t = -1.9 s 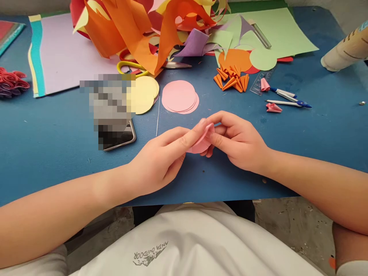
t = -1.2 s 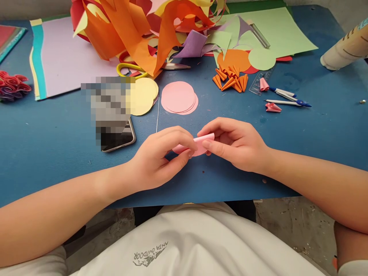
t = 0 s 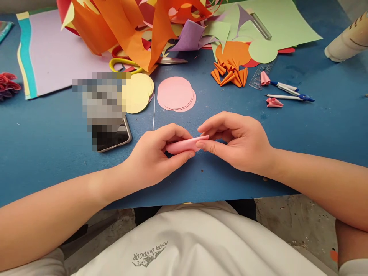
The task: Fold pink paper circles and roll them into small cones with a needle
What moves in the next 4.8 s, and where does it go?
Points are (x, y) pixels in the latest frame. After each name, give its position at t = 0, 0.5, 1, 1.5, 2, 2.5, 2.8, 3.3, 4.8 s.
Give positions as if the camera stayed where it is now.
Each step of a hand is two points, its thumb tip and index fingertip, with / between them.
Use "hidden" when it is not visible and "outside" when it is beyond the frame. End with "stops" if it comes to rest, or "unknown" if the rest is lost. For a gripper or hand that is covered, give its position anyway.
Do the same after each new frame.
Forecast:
pink paper circle: (187, 145) (183, 144) (182, 147) (188, 136) (194, 144) (195, 143) (194, 141) (189, 140) (190, 142)
left hand: (193, 152)/(190, 145) (193, 150)/(192, 136) (195, 154)/(193, 136) (191, 146)/(184, 119) (193, 153)/(192, 124) (196, 150)/(188, 137) (191, 143)/(191, 136) (183, 139)/(184, 139) (182, 142)/(186, 146)
right hand: (195, 152)/(200, 136) (196, 149)/(200, 139) (200, 147)/(197, 141) (199, 150)/(199, 129) (199, 146)/(200, 128) (196, 147)/(199, 128) (198, 144)/(200, 125) (203, 137)/(200, 128) (199, 146)/(200, 154)

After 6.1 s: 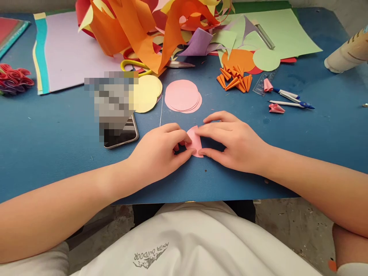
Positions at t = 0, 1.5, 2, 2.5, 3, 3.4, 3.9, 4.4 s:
pink paper circle: (195, 142) (196, 141) (199, 149) (206, 152) (208, 157) (195, 128) (184, 122) (182, 127)
left hand: (193, 148)/(188, 148) (188, 143)/(190, 140) (195, 154)/(201, 146) (197, 158)/(192, 151) (200, 159)/(202, 156) (194, 139)/(183, 125) (188, 131)/(177, 122) (185, 132)/(176, 114)
right hand: (199, 150)/(196, 138) (197, 150)/(201, 127) (197, 146)/(204, 140) (202, 135)/(222, 145) (201, 139)/(210, 131) (200, 136)/(206, 116) (189, 139)/(190, 107) (189, 135)/(183, 118)

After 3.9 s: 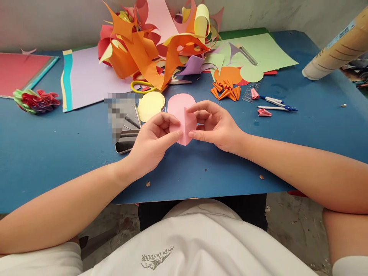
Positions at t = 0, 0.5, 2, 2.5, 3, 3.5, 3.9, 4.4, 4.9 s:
pink paper circle: (184, 126) (182, 131) (185, 143) (187, 145) (188, 147) (190, 142) (187, 140) (191, 144) (190, 140)
left hand: (187, 134)/(178, 128) (185, 135)/(177, 121) (194, 142)/(186, 135) (195, 145)/(192, 141) (195, 143)/(193, 140) (193, 141)/(193, 133) (193, 140)/(189, 136) (194, 145)/(191, 150) (193, 150)/(192, 148)
right hand: (189, 140)/(188, 115) (189, 138)/(183, 124) (194, 142)/(194, 144) (195, 141)/(195, 145) (195, 145)/(195, 148) (191, 140)/(197, 136) (198, 148)/(192, 144) (196, 146)/(195, 149) (193, 145)/(193, 144)

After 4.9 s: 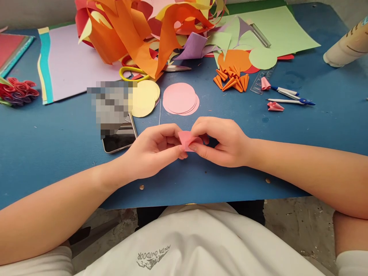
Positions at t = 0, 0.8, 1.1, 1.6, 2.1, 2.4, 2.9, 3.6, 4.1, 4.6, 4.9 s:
pink paper circle: (189, 140) (190, 137) (192, 140) (192, 141) (191, 144) (190, 143) (189, 143) (189, 138) (189, 132) (189, 140) (189, 138)
left hand: (192, 152)/(190, 150) (193, 147)/(188, 148) (194, 147)/(191, 145) (194, 143)/(184, 146) (193, 149)/(187, 154) (195, 150)/(190, 155) (194, 152)/(186, 158) (192, 147)/(184, 158) (185, 135)/(188, 146) (187, 145)/(186, 150) (188, 143)/(185, 150)
right hand: (192, 147)/(193, 145) (192, 143)/(197, 135) (192, 144)/(193, 135) (194, 142)/(194, 131) (194, 144)/(193, 138) (194, 143)/(194, 142) (191, 146)/(194, 141) (190, 141)/(202, 148) (190, 137)/(209, 141) (190, 146)/(194, 146) (190, 147)/(195, 145)

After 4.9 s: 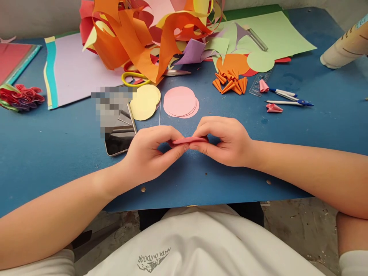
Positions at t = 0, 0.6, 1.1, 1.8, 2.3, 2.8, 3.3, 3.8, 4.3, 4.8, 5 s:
left hand: (188, 146)/(186, 152) (189, 145)/(190, 148) (181, 148)/(184, 154) (184, 143)/(181, 142) (188, 144)/(176, 134) (190, 148)/(183, 130) (187, 146)/(182, 127) (188, 151)/(184, 132) (189, 152)/(190, 134) (189, 153)/(196, 136) (188, 149)/(190, 148)
right hand: (190, 149)/(195, 147) (191, 146)/(196, 148) (189, 147)/(202, 149) (189, 143)/(196, 146) (191, 142)/(204, 148) (193, 143)/(200, 147) (195, 140)/(198, 143) (196, 143)/(196, 148) (197, 145)/(195, 149) (191, 149)/(190, 150) (189, 148)/(191, 146)

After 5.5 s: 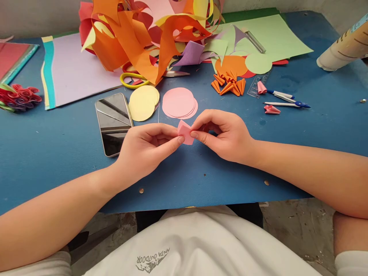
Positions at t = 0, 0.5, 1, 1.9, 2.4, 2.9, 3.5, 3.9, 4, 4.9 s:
pink paper circle: (186, 133) (185, 136) (187, 141) (188, 145) (187, 150) (187, 152) (185, 137) stops
left hand: (187, 139)/(185, 139) (187, 143)/(181, 142) (185, 145)/(187, 133) (187, 150)/(183, 147) (188, 155)/(174, 153) (185, 155)/(170, 155) (187, 149)/(182, 136) (188, 146)/(183, 132) (189, 147)/(185, 133) (182, 142)/(185, 139)
right hand: (192, 135)/(193, 134) (193, 139)/(194, 139) (187, 141)/(192, 145) (190, 147)/(196, 152) (192, 153)/(201, 157) (193, 154)/(196, 159) (193, 143)/(193, 145) (194, 140)/(192, 131) (194, 141)/(195, 135) (191, 138)/(188, 139)

